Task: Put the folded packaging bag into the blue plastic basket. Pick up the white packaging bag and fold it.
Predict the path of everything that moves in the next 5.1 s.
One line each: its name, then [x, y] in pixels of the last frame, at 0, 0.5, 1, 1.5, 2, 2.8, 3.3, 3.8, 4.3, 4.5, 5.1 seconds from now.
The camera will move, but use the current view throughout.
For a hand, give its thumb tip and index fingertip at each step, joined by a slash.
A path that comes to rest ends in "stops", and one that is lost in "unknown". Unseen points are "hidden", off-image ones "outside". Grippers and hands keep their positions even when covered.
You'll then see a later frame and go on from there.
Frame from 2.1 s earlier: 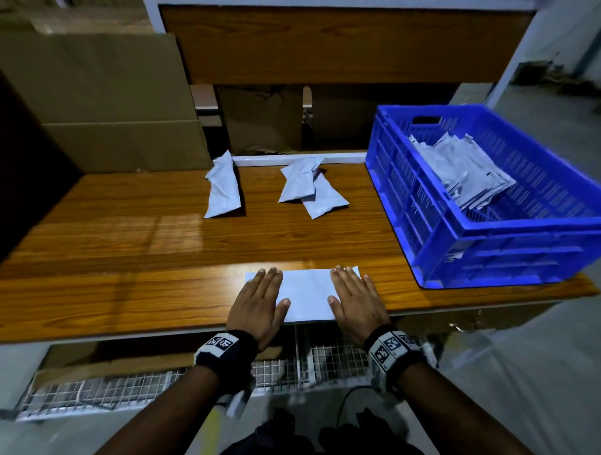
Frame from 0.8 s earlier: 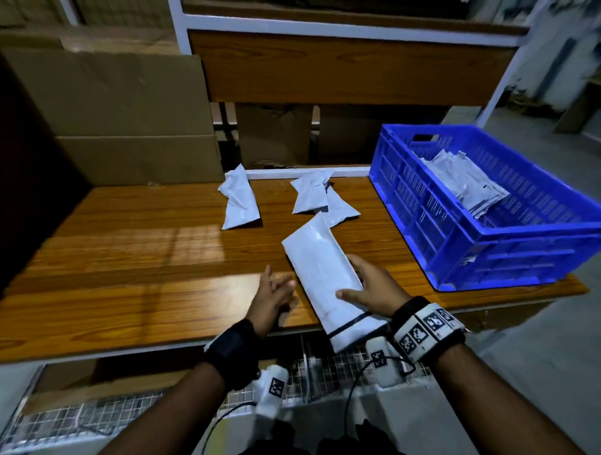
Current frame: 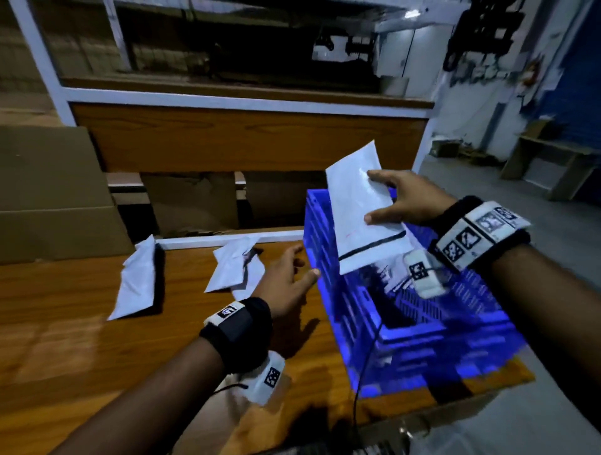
white packaging bag with black strip: [364, 208] [355, 249] [343, 253] [361, 245] hidden hidden hidden hidden hidden hidden hidden
short white packaging bag: [230, 265] [230, 265] [230, 265] [230, 265] [231, 261] [201, 402] [213, 405] stops
left hand: [318, 267]/[304, 243] [360, 259]/[342, 237] [357, 259]/[342, 238] [314, 265]/[299, 249] [245, 295]/[236, 288] [157, 407]/[152, 395] [191, 419]/[197, 400] [191, 415]/[199, 382] stops
right hand: [365, 222]/[370, 173] [358, 255]/[357, 227] [338, 258]/[344, 234] [341, 217]/[335, 193] [256, 295]/[256, 269] [228, 431]/[211, 373] [195, 432]/[207, 413] [197, 427]/[207, 396] [197, 426]/[207, 389] stops

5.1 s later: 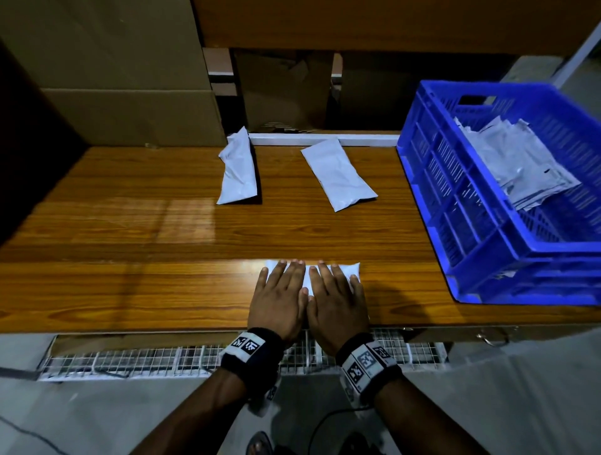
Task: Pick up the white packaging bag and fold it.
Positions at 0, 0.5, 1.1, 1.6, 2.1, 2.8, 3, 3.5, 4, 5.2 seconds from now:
short white packaging bag: [310, 285] [310, 289] [313, 295] [315, 302] [322, 303] [315, 296] [313, 292] [318, 297] [322, 299] [339, 301]
left hand: [304, 288]/[303, 263] [305, 290]/[303, 264] [296, 287]/[292, 261] [292, 314]/[285, 268] [280, 292]/[274, 272] [308, 295]/[307, 271] [309, 295]/[308, 270] [304, 295]/[300, 266] [300, 299]/[295, 264] [322, 282]/[319, 254]
right hand: [311, 297]/[313, 272] [311, 298]/[314, 275] [328, 292]/[331, 265] [330, 317]/[335, 271] [370, 295]/[375, 296] [316, 294]/[318, 269] [314, 295]/[317, 270] [327, 301]/[336, 269] [343, 301]/[351, 267] [355, 314]/[364, 288]

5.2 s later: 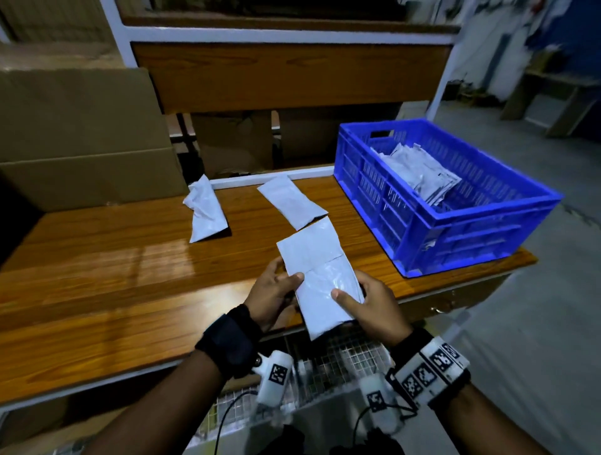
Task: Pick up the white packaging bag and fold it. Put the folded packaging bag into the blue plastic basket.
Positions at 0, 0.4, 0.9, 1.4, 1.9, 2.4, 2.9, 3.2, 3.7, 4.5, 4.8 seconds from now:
short white packaging bag: [319, 276] [390, 197] [415, 148] [375, 169] hidden hidden hidden hidden hidden hidden hidden
long white packaging bag: [291, 202] [291, 202] [291, 202] [291, 202] [291, 202] [301, 212] [312, 284] [313, 288] [312, 293] stops
left hand: [302, 276]/[294, 258] [365, 200]/[347, 186] [413, 178]/[388, 165] [413, 176]/[390, 163] [356, 202]/[339, 190] [320, 254]/[310, 229] [282, 321]/[278, 317] [278, 296]/[277, 290] [299, 300]/[297, 277] [303, 299]/[295, 276] [308, 293]/[295, 275]
right hand: [333, 289]/[335, 270] [403, 216]/[400, 168] [421, 157]/[418, 128] [371, 176]/[373, 158] [373, 146]/[369, 133] [337, 206]/[333, 192] [316, 294]/[307, 276] [310, 287]/[306, 273] [308, 298]/[304, 281] [307, 297]/[302, 276] [320, 291]/[316, 271]

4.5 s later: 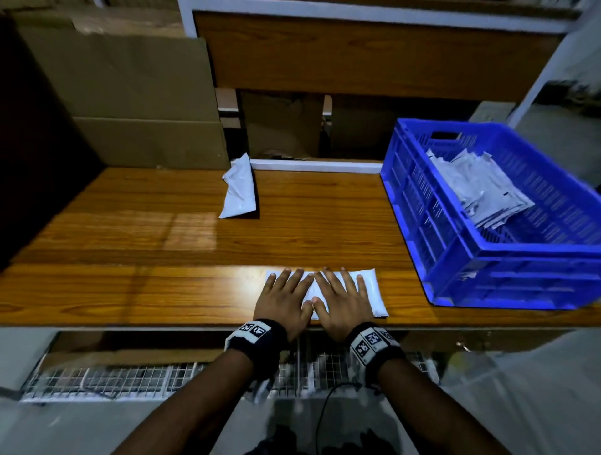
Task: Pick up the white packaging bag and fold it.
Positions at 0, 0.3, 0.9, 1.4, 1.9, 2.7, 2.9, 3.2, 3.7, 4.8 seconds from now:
long white packaging bag: [322, 294] [322, 294] [324, 294] [321, 301] [323, 293] [315, 296] [314, 296] [314, 296] [314, 296] [330, 264]
left hand: [311, 300]/[310, 274] [317, 295]/[310, 272] [296, 295]/[289, 270] [288, 320]/[289, 285] [267, 287]/[264, 282] [304, 300]/[304, 279] [305, 299]/[305, 277] [299, 299]/[294, 274] [291, 296]/[286, 271] [274, 254]/[266, 245]
right hand: [315, 299]/[317, 275] [330, 296]/[332, 274] [350, 298]/[357, 271] [353, 335]/[360, 283] [372, 297]/[377, 276] [310, 304]/[312, 278] [309, 303]/[312, 280] [321, 303]/[327, 279] [338, 300]/[346, 272] [335, 283]/[338, 265]

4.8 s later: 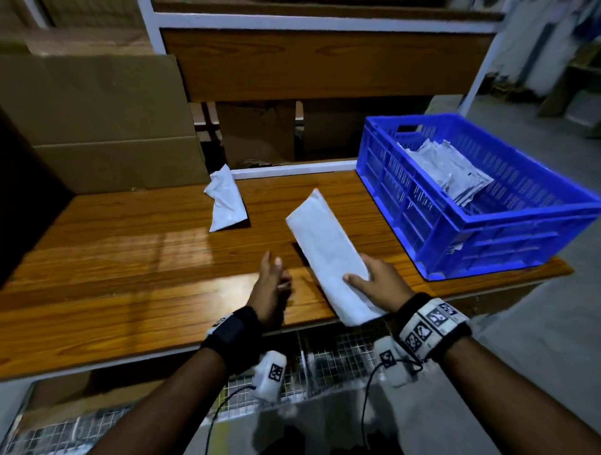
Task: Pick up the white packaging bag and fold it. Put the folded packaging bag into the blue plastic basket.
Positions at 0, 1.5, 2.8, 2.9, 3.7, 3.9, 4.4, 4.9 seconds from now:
long white packaging bag: [333, 258] [404, 167] [394, 172] [396, 170] [408, 168] hidden hidden hidden
wrinkled white packaging bag: [225, 200] [225, 200] [225, 200] [225, 200] [225, 200] [225, 200] [225, 198] [300, 267]
left hand: [282, 256]/[268, 250] [434, 163]/[412, 148] [432, 166]/[412, 149] [435, 164]/[412, 150] [430, 162]/[406, 153] [380, 182]/[365, 168] [271, 218]/[260, 209] [296, 302]/[294, 276]
right hand: [343, 273]/[342, 257] [413, 150]/[413, 144] [396, 178]/[389, 146] [402, 173]/[396, 144] [415, 149]/[410, 140] [412, 137]/[405, 128] [343, 185]/[340, 170] [320, 248]/[315, 228]

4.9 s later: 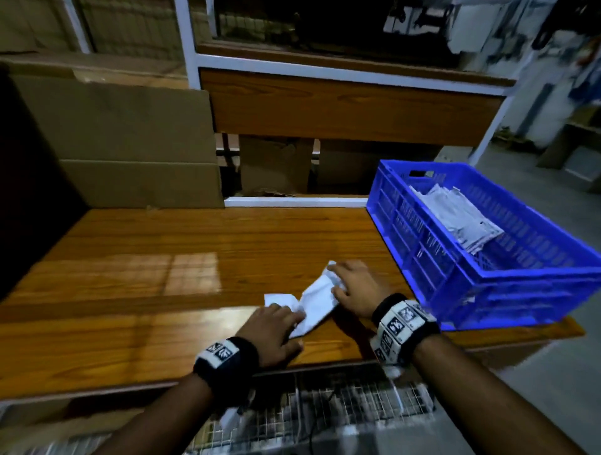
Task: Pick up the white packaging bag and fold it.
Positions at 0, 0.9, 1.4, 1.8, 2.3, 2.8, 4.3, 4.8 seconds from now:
wrinkled white packaging bag: [308, 304] [316, 320] [317, 320] [316, 320] [317, 320] [316, 321] [328, 331] [320, 330]
left hand: [303, 343]/[302, 314] [312, 332]/[303, 317] [312, 328]/[304, 304] [311, 327]/[306, 306] [309, 317]/[304, 302] [308, 326]/[299, 304] [282, 343]/[276, 337] [302, 325]/[298, 306]
right hand: [332, 288]/[328, 266] [315, 332]/[312, 316] [315, 331]/[312, 312] [315, 330]/[311, 313] [325, 320]/[321, 299] [325, 325]/[323, 304] [376, 331]/[374, 319] [333, 321]/[334, 307]

